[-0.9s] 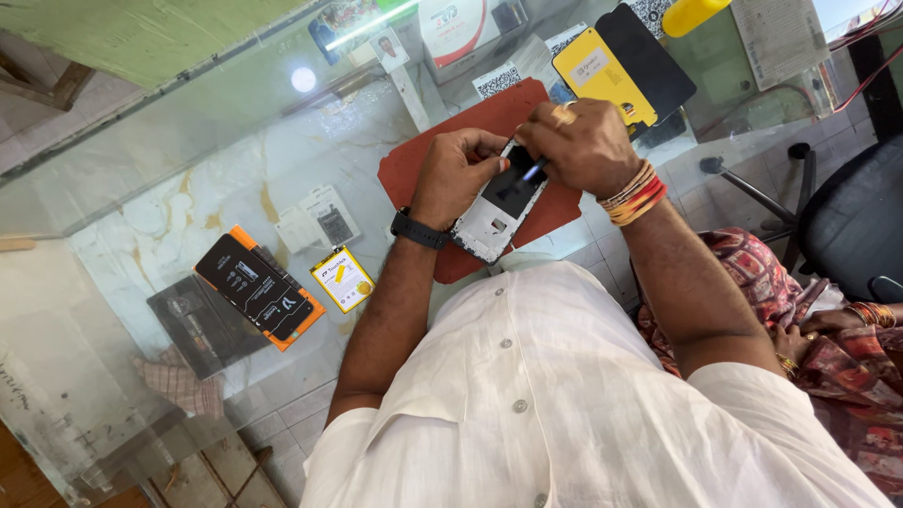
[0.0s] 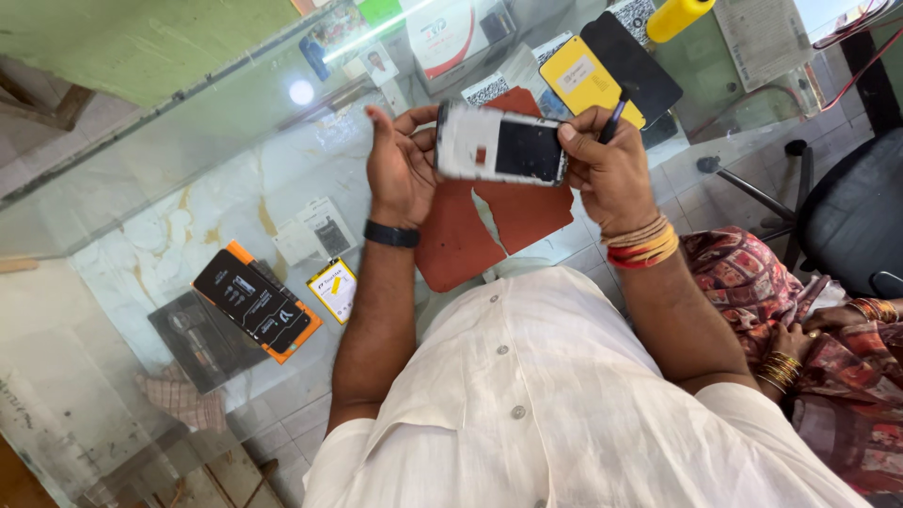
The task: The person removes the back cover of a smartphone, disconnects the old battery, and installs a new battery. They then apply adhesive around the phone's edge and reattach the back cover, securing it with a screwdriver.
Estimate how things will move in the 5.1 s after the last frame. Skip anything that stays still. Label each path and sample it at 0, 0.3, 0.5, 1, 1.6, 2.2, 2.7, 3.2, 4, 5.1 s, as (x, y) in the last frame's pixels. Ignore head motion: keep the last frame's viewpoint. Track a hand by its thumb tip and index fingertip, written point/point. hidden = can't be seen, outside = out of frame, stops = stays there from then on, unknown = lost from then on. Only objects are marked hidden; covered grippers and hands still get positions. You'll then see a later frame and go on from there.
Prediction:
black and white smartphone frame: (502, 145) (477, 138) (466, 147) (471, 167) (472, 171) (471, 172) (472, 171) (475, 169) stops
dark precision screwdriver: (612, 120) (590, 131) (554, 154) (615, 182) (567, 227) (557, 223) (548, 206) (580, 200) (580, 178) (574, 171)
left hand: (367, 103)/(443, 106) (458, 130)/(444, 112) (450, 134)/(433, 111) (462, 158)/(431, 118) (465, 162)/(432, 121) (465, 163)/(434, 124) (467, 162)/(436, 123) (470, 159)/(437, 120) (473, 157)/(437, 114) (472, 153)/(435, 111)
right hand: (565, 127)/(570, 135) (543, 136)/(543, 150) (529, 155)/(535, 170) (590, 166)/(577, 186) (541, 210)/(546, 206) (529, 205)/(538, 202) (518, 192)/(530, 189) (543, 192)/(549, 196) (540, 175)/(547, 182) (541, 170)/(548, 176)

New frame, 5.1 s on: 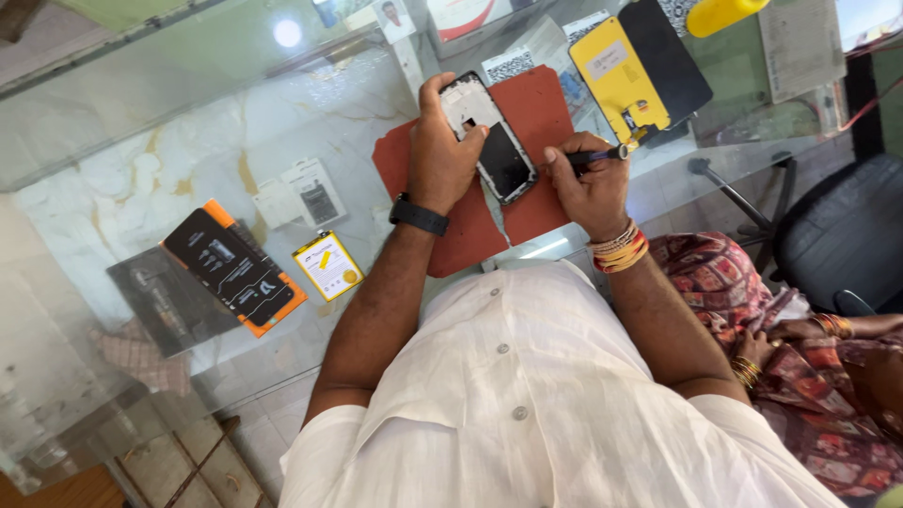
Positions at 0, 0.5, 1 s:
black and white smartphone frame: (487, 137) (497, 118) (501, 102)
dark precision screwdriver: (587, 158) (589, 123) (614, 112)
left hand: (482, 126)/(448, 74) (496, 92)/(454, 32) (496, 65)/(498, 85)
right hand: (553, 153)/(559, 160) (551, 122)/(555, 124) (593, 117)/(586, 145)

